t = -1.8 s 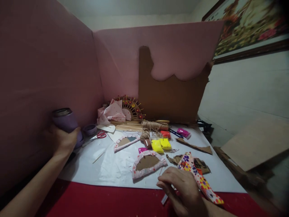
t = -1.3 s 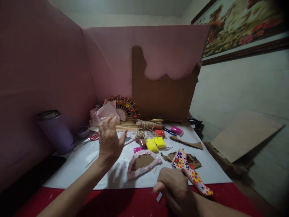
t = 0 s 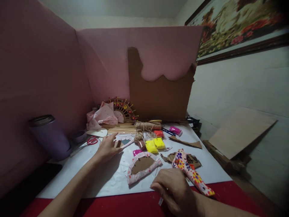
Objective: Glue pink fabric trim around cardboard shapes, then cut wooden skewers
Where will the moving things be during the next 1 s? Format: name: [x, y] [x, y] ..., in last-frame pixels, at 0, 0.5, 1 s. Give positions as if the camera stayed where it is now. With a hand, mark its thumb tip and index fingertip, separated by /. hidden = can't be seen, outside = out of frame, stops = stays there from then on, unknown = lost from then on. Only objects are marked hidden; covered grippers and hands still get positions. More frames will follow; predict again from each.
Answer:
left hand: [121, 147]/[119, 134] [109, 132]/[105, 126] [95, 139]/[91, 142]

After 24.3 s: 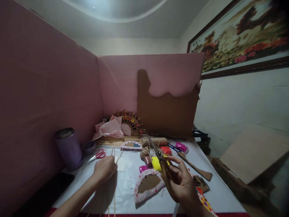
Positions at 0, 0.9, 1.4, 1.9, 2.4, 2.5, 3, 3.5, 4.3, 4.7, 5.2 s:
gold-handled scissors: [160, 157] [150, 163] [132, 205] [137, 181] [126, 189] [125, 188] [127, 183] stops
long wooden skewer: [118, 159] [115, 144] [105, 144] [102, 141] [113, 153] [119, 163] [140, 182] [164, 174] [165, 179] stops
short wooden stick piece: hidden hidden hidden hidden hidden hidden hidden hidden hidden [119, 156] [165, 179]
left hand: [116, 163]/[114, 161] [118, 136]/[114, 138] [108, 142]/[104, 141] [107, 143]/[103, 142] [115, 147]/[115, 149] [122, 153]/[123, 156] [142, 177]/[143, 186] [108, 153]/[108, 152] [99, 156]/[96, 155] [119, 155]/[120, 153] [168, 179]/[168, 190]
right hand: [161, 173]/[168, 158] [161, 183]/[157, 165] outside/[138, 210] [146, 204]/[140, 190] [116, 208]/[117, 207] [118, 202]/[120, 208] [142, 162]/[142, 172] [160, 159]/[162, 172] [163, 167]/[162, 178] [163, 166]/[162, 175] [165, 166]/[168, 175]

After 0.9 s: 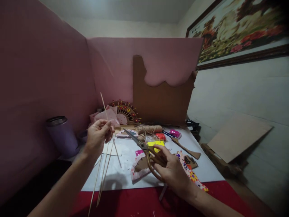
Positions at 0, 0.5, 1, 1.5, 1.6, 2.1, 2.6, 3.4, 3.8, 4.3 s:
gold-handled scissors: [145, 148] [128, 184] [133, 165] [123, 171] [121, 170] [123, 166] stops
long wooden skewer: [111, 130] [100, 131] [97, 127] [109, 139] [115, 147] [136, 162] [158, 156] [159, 159] stops
short wooden stick piece: hidden hidden hidden hidden hidden hidden hidden hidden [115, 143] [158, 160]
left hand: [113, 122]/[109, 125] [103, 128]/[99, 128] [102, 129]/[98, 128] [110, 133]/[110, 135] [117, 137]/[119, 141] [138, 158]/[138, 166] [104, 141]/[104, 140] [95, 144]/[92, 143] [115, 142]/[116, 141] [161, 159]/[161, 168]
right hand: [155, 163]/[152, 148] [138, 206]/[134, 186] [141, 181]/[136, 171] [113, 185]/[114, 185] [115, 179]/[117, 185] [137, 145]/[138, 155] [155, 143]/[156, 154] [157, 149]/[156, 159] [157, 148]/[156, 157] [159, 148]/[161, 156]

